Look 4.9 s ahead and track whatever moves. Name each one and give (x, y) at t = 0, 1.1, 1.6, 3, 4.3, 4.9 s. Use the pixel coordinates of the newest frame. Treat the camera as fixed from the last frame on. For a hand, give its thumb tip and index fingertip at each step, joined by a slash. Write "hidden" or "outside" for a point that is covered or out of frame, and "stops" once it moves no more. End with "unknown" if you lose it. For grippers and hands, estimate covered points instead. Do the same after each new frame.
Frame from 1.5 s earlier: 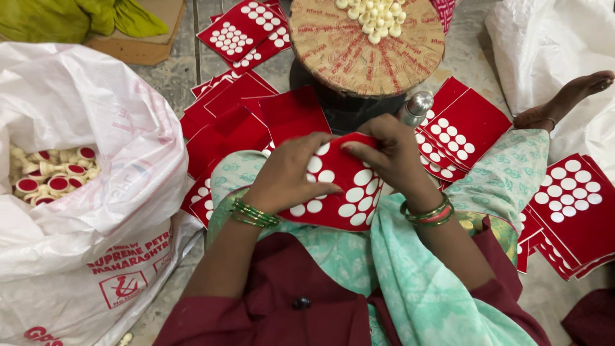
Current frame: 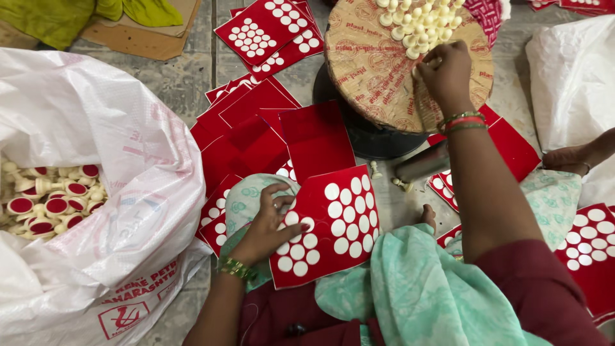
red felt sticker sheet with white circles: (325, 226) (352, 171) (353, 239) (356, 254) (345, 259) (346, 268)
pair of cream chess pieces: (430, 62) (292, 200) (303, 225) (311, 222) (316, 231) (324, 234)
left hand: (303, 227)/(286, 188) (305, 199)/(326, 188) (322, 229)/(327, 230) (329, 232)/(333, 219) (329, 233)/(331, 219) (333, 237)/(330, 219)
right hand: (420, 68)/(429, 61) (313, 237)/(316, 223) (356, 186)/(358, 152) (360, 189)/(368, 188) (343, 241)/(343, 219) (347, 241)/(346, 225)

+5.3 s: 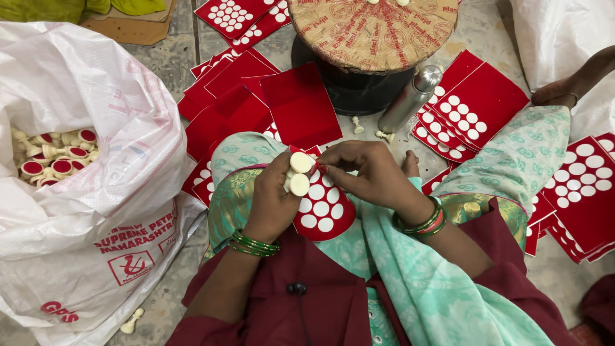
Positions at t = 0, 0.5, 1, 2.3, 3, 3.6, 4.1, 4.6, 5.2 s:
red felt sticker sheet with white circles: (323, 200) (325, 208) (325, 201) (332, 182) (331, 181) (338, 194) (334, 185) (332, 181) (327, 197)
pair of cream chess pieces: (300, 174) (311, 177) (309, 175) (309, 187) (306, 188) (312, 201) (299, 167) (291, 163) (293, 167)
round red felt sticker: hidden hidden hidden (313, 174) (312, 176) (319, 190) (305, 153) (295, 152) (298, 156)
left hand: (304, 178)/(305, 155) (311, 183)/(311, 164) (310, 179)/(311, 159) (312, 189)/(317, 168) (313, 190)/(318, 172) (318, 201)/(324, 182) (313, 173)/(314, 155) (313, 169)/(311, 162) (315, 171)/(317, 159)
right hand: (327, 172)/(321, 163) (326, 179)/(326, 166) (336, 170)/(330, 163) (319, 190)/(321, 179) (333, 205)/(323, 186) (337, 141)/(323, 140) (351, 131)/(358, 128) (338, 133)/(347, 114) (324, 176)/(320, 155)

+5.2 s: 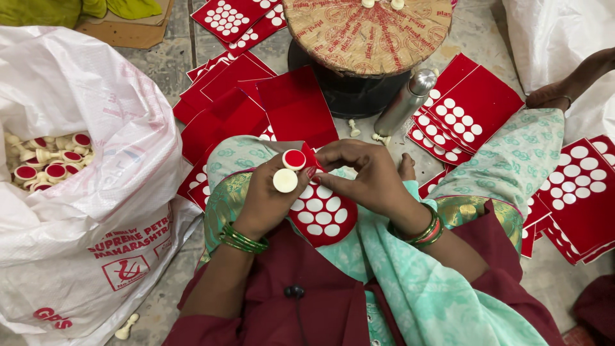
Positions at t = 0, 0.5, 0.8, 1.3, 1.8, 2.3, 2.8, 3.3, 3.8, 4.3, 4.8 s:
red felt sticker sheet with white circles: (323, 200) (323, 201) (323, 177) (318, 171) (319, 169) (312, 189) (323, 153) (327, 156) (328, 153) (346, 200) (358, 161)
pair of cream chess pieces: (289, 170) (298, 172) (295, 170) (298, 170) (299, 168) (292, 166) (296, 166) (300, 170) (298, 171) (316, 184) hidden
round red felt sticker: (294, 159) (300, 159) (296, 157) (299, 157) (300, 156) (292, 154) (301, 153) (304, 157) (298, 158) (325, 174) hidden
round red felt sticker: hidden hidden (340, 143) (299, 180) (298, 179) (292, 177) (294, 179) (297, 181) (297, 181) (308, 193) hidden
left hand: (311, 174)/(313, 162) (316, 170)/(316, 161) (313, 170)/(310, 165) (312, 174)/(308, 163) (311, 177)/(309, 159) (301, 173)/(298, 156) (303, 186)/(308, 165) (314, 186)/(313, 160) (314, 174)/(312, 159) (325, 192)/(331, 183) outside/(31, 119)
right hand: (319, 179)/(316, 158) (331, 167)/(326, 158) (347, 147)/(348, 140) (307, 194)/(308, 186) (307, 194)/(309, 185) (313, 195)/(297, 180) (297, 190)/(288, 171) (295, 193)/(301, 178) (291, 203)/(325, 182) (351, 157)/(363, 140) (388, 113)/(399, 121)

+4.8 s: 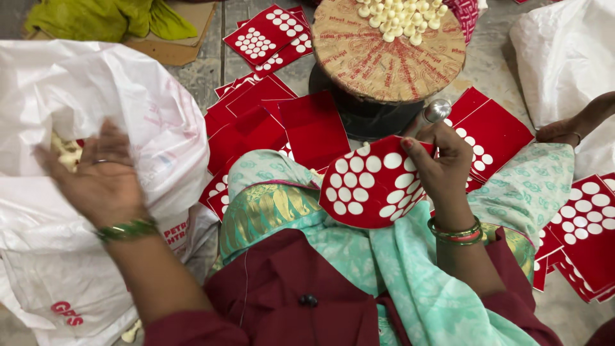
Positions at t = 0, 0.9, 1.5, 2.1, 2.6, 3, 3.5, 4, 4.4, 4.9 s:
red felt sticker sheet with white circles: (375, 183) (375, 181) (375, 163) (375, 151) (347, 134) (345, 128) (341, 132) (343, 116) (334, 128) (357, 118)
pair of cream chess pieces: hidden hidden hidden hidden hidden (408, 41) (390, 59) (306, 102) (300, 104) (327, 114)
left hand: (37, 144)/(78, 124) outside (369, 178)/(341, 123) (364, 155)/(365, 133) (337, 137)/(326, 106) (327, 119)/(325, 110) (326, 110)/(330, 106) (315, 93)/(333, 95) (310, 94)/(314, 108) (349, 117)/(337, 78)
right hand: (406, 139)/(417, 147) (405, 143)/(419, 153) (406, 123)/(412, 134) (398, 125)/(393, 123) (375, 101)/(373, 94) (402, 50)/(407, 33) (394, 67)/(399, 61) (309, 124)/(310, 105) (364, 95)/(375, 78) (381, 100)/(381, 100)

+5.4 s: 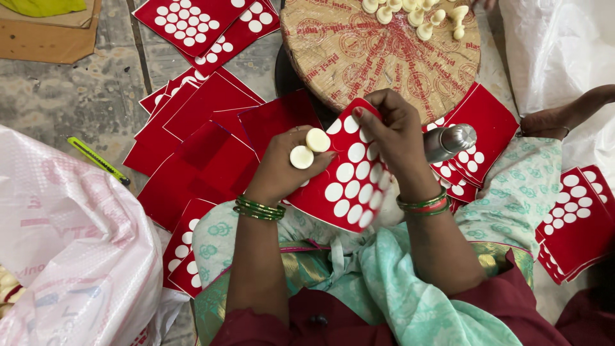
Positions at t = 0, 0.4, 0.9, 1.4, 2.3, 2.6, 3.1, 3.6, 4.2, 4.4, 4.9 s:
red felt sticker sheet with white circles: (346, 168) (335, 160) (317, 172) (317, 177) (317, 175) (326, 166) (325, 175) (321, 170) (323, 197) (325, 196) (347, 168)
pair of cream chess pieces: (309, 149) (294, 138) (279, 137) (296, 145) (294, 148) (304, 149) (309, 151) (305, 149) (314, 161) (315, 159) (294, 149)
round red felt sticker: hidden hidden hidden hidden (337, 146) (358, 129) (316, 140) (312, 141) (323, 156) (327, 151) (301, 140)
left hand: (334, 157)/(324, 149) (318, 149)/(310, 142) (313, 144)/(310, 135) (324, 148)/(316, 137) (323, 152)/(310, 146) (324, 151)/(312, 144) (326, 156)/(318, 147) (321, 156)/(313, 145) (328, 170)/(329, 147) (332, 166)/(330, 146) (325, 168)/(321, 145)
right hand: (357, 109)/(361, 107) (329, 159)/(329, 125) (327, 160)/(328, 136) (338, 147)/(334, 142) (344, 145)/(345, 141) (363, 134)/(370, 134) (324, 150)/(332, 146) (329, 157)/(321, 145) (325, 143)/(321, 148) (336, 128)/(323, 135) (363, 119)/(373, 115)

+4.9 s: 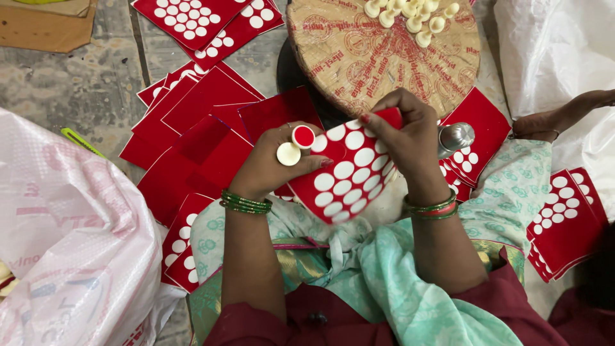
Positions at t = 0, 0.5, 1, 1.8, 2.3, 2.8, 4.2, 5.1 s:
red felt sticker sheet with white circles: (348, 165) (349, 149) (340, 151) (331, 178) (335, 180) (332, 176) (328, 175) (322, 181)
pair of cream chess pieces: (296, 145) (298, 136) (281, 126) (280, 139) (274, 133) (283, 134) (308, 134) (312, 137)
round red felt sticker: (304, 136) (301, 124) (279, 111) (279, 125) (272, 119) (282, 119) (310, 120) (316, 124)
round red felt sticker: hidden hidden hidden hidden hidden hidden (324, 145) (311, 148)
left hand: (326, 165)/(323, 142) (330, 151)/(317, 130) (316, 139)/(294, 136) (314, 149)/(306, 139) (314, 146)/(290, 149) (318, 142)/(301, 144) (325, 148)/(315, 132) (329, 147)/(321, 133)
right hand: (364, 117)/(375, 114) (383, 99)/(397, 102) (353, 116)/(369, 99) (330, 153)/(331, 125) (333, 146)/(331, 128) (335, 142)/(335, 129) (338, 153)/(346, 149) (318, 159)/(323, 154)

